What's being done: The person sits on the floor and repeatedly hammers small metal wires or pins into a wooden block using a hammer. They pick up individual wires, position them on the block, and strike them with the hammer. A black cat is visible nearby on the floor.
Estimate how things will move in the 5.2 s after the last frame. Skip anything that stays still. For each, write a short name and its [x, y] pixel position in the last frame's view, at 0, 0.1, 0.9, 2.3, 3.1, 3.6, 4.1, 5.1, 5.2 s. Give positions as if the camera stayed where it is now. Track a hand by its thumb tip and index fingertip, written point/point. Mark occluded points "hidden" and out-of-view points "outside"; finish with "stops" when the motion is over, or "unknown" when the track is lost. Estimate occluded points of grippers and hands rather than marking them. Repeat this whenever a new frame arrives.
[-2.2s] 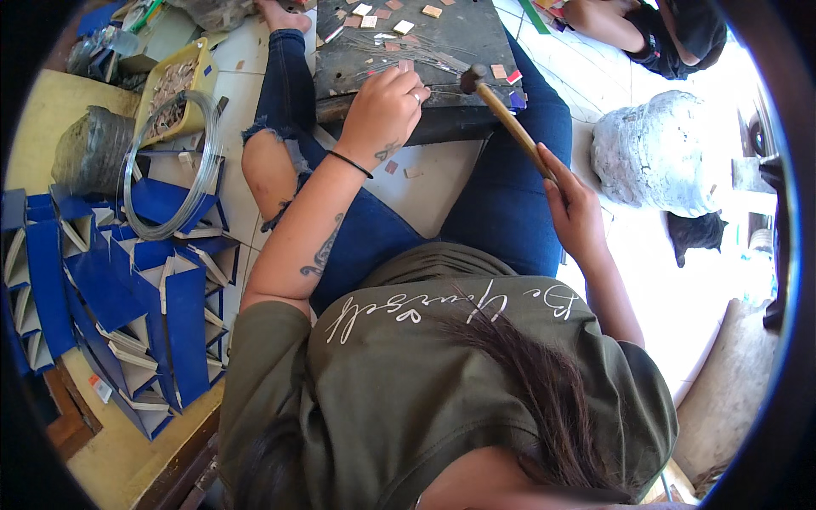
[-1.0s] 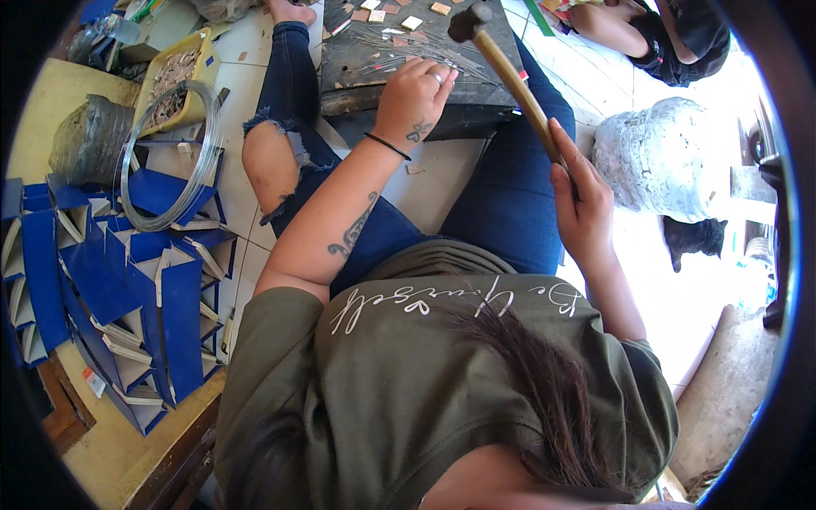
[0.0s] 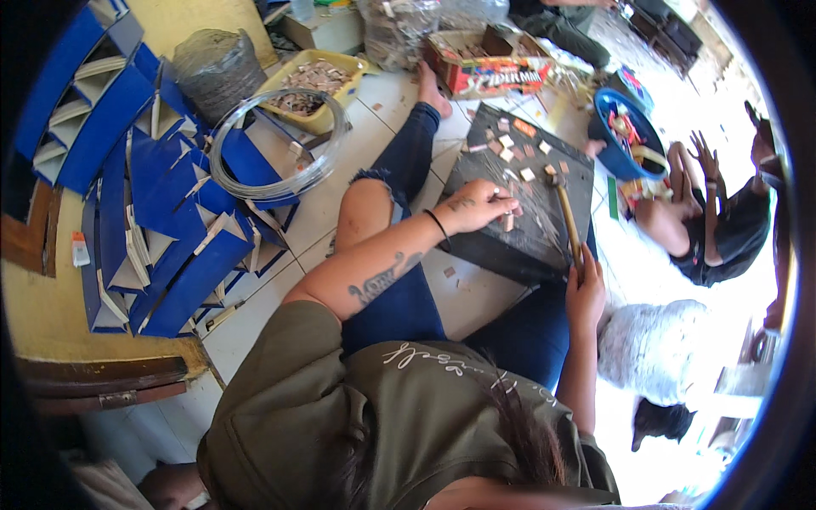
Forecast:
large clear plastic jug: [654, 349] [654, 349] [654, 349] [654, 349] [654, 349] [671, 352] [652, 359] [599, 382] [598, 376]
small wooden block with wire pin: [509, 219] [482, 166] hidden hidden hidden hidden hidden hidden hidden
left hand: [515, 204]/[515, 215] [480, 151]/[485, 162] [379, 142]/[378, 140] [352, 30]/[348, 25] [444, 59]/[419, 73] unknown
right hand: [576, 269]/[586, 244] [574, 268]/[588, 244] [595, 285]/[615, 268] [605, 302]/[610, 298] [597, 296]/[605, 292] [652, 316]/[681, 311] [628, 359]/[630, 362] [617, 317]/[624, 314] [607, 320]/[617, 319]

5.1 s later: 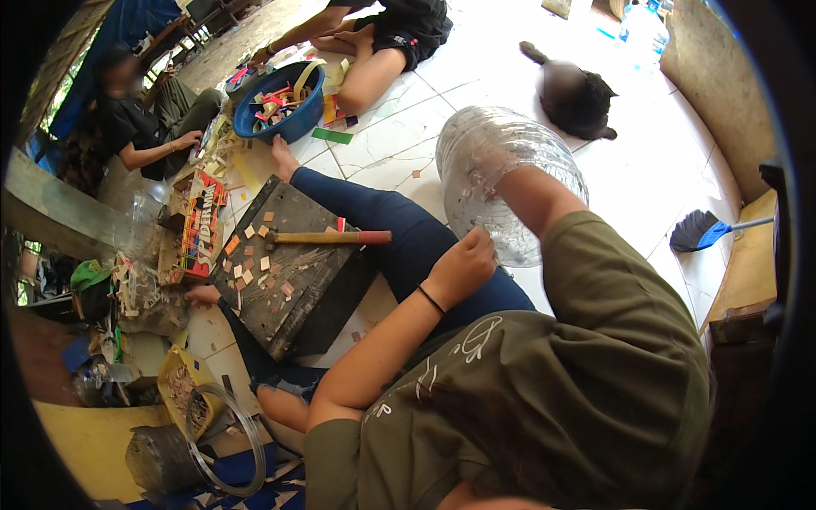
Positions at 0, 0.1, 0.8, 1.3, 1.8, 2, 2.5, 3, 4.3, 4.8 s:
large clear plastic jug: [510, 182] [503, 181] [507, 183] [503, 188] [482, 185] [486, 187] [495, 172] [498, 168] [410, 129] [414, 138]
handful of small wooden squares: hidden hidden hidden hidden hidden hidden hidden hidden [221, 235] [250, 263]
left hand: [483, 259]/[478, 255] [475, 260]/[469, 256] [492, 264]/[484, 261] [493, 275]/[490, 270] [493, 279]/[489, 276] [487, 276]/[480, 275] [503, 274]/[499, 264] [508, 259]/[505, 249] [454, 169]/[443, 149] [397, 297]/[379, 268]
right hand: [439, 161]/[440, 148] [444, 168]/[447, 153] [460, 204]/[461, 182] [444, 195]/[455, 177] [433, 209]/[434, 193] [435, 213]/[435, 197] [456, 209]/[456, 195] [463, 199]/[464, 187] [228, 234]/[240, 227] [268, 260]/[245, 259]

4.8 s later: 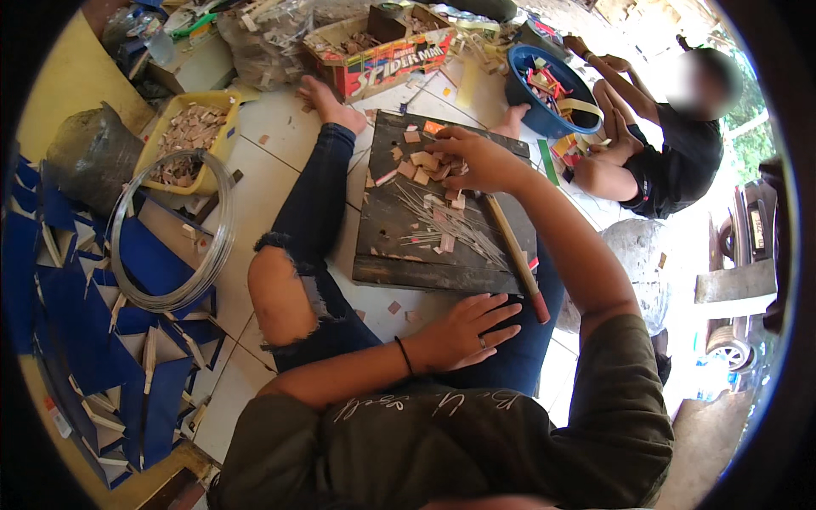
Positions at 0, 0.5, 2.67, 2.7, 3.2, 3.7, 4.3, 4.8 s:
wooden-handled hammer: [513, 247] [513, 247] [513, 247] [513, 247] [513, 247] [513, 247] [513, 234] [518, 269]
handful of small wooden squares: [433, 164] [452, 166] stops
left hand: [493, 352]/[520, 330] [467, 299]/[483, 287] [451, 267]/[445, 260] [451, 267]/[445, 260] [449, 267]/[442, 259] [450, 263]/[444, 256] [461, 255]/[454, 252] [459, 254]/[453, 250]
right hand: [446, 184]/[426, 151] [475, 239]/[481, 228] [468, 248]/[471, 241] [468, 248]/[471, 241] [463, 252]/[469, 247] [461, 253]/[465, 246] [529, 282]/[537, 260] [550, 339]/[548, 305]

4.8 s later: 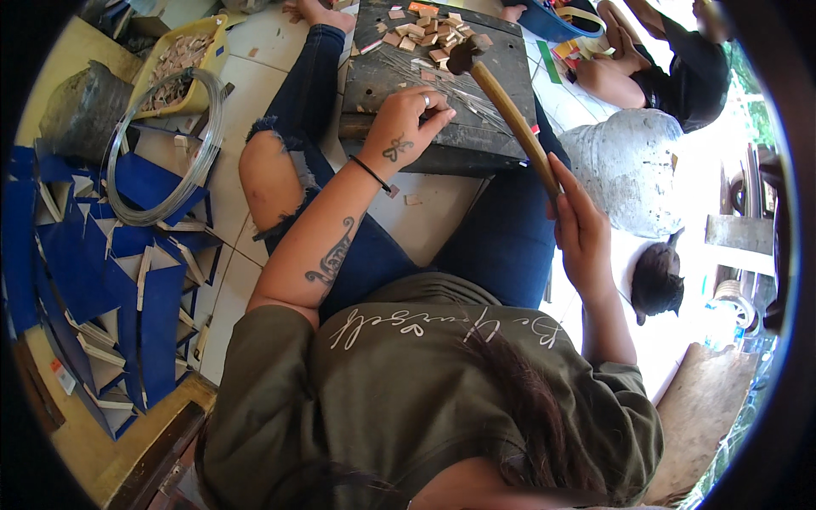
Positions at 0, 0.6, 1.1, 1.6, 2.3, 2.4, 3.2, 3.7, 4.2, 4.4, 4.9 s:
wooden-handled hammer: [515, 120] [526, 129] [515, 137] [534, 128] [515, 173] [512, 169] [521, 166] [545, 153] [545, 147] [543, 144] [537, 143]
small wooden block: [445, 110] [445, 109] [444, 110] [440, 119] [433, 133] [432, 131] [432, 124] [450, 118] [457, 115] [457, 113] [461, 107]
left hand: [452, 114]/[445, 112] [452, 115]/[445, 113] [451, 116]/[443, 115] [460, 136]/[451, 126] [444, 138]/[440, 132] [442, 138]/[436, 132] [438, 132]/[428, 125] [454, 124]/[451, 111] [466, 121]/[462, 113] stops
right hand: [559, 200]/[553, 160] [568, 212]/[557, 170] [562, 211]/[556, 169] [564, 204]/[562, 171] [537, 234]/[541, 198] [536, 234]/[539, 198] [534, 229]/[541, 193] [555, 221]/[563, 186] stops

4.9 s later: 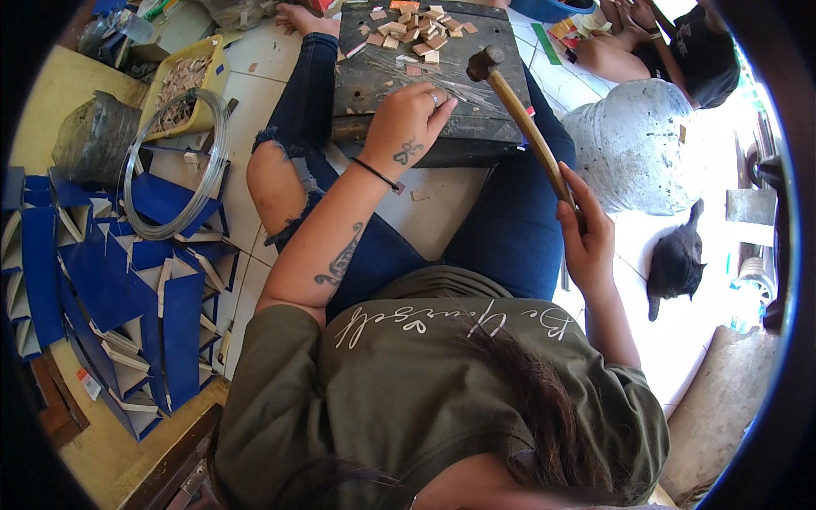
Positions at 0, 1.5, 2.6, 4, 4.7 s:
wooden-handled hammer: [528, 125] [528, 121] [496, 70] stops
short metal wire: hidden hidden hidden [460, 94] [447, 109]
left hand: [455, 107]/[449, 104] [458, 107]/[454, 104] [198, 56]/[200, 61] [440, 124]/[437, 114] [439, 123]/[436, 112]
right hand: [561, 205]/[563, 167] [566, 207]/[560, 165] [467, 104]/[467, 82] [466, 102]/[467, 96] [455, 105]/[457, 97]

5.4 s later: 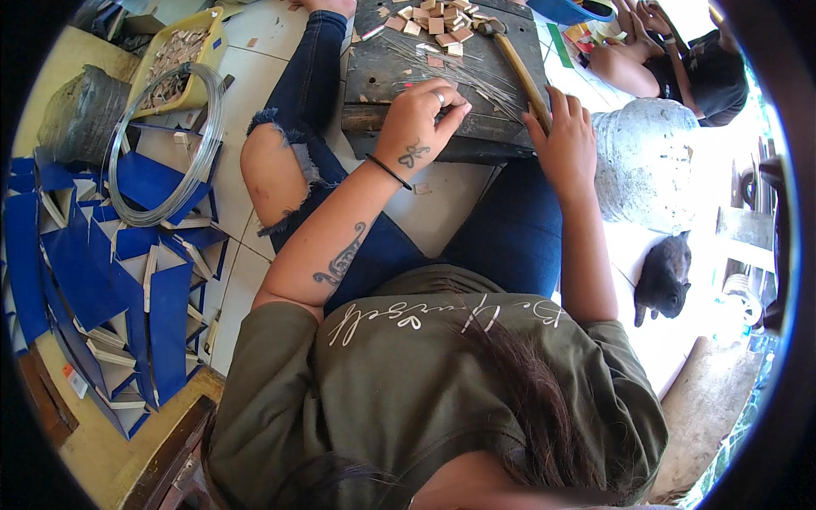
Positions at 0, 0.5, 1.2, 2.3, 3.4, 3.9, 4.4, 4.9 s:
wooden-handled hammer: [532, 89] [542, 116] [555, 139] [539, 142] [520, 66] stops
small wooden block: hidden hidden hidden hidden hidden [435, 35] [464, 115] [465, 114]
left hand: [468, 109]/[463, 107] [467, 107]/[462, 105] [468, 108]/[461, 107] [465, 109]/[460, 106] [361, 13]/outside [440, 42]/[429, 37] [466, 123]/[460, 117] [467, 121]/[460, 112]
right hand: [531, 111]/[549, 89] [573, 184]/[565, 147] [578, 220]/[578, 176] [569, 208]/[570, 167] [484, 92]/[488, 86] [491, 87]/[493, 80] [482, 95]/[486, 93] [481, 102]/[487, 95]

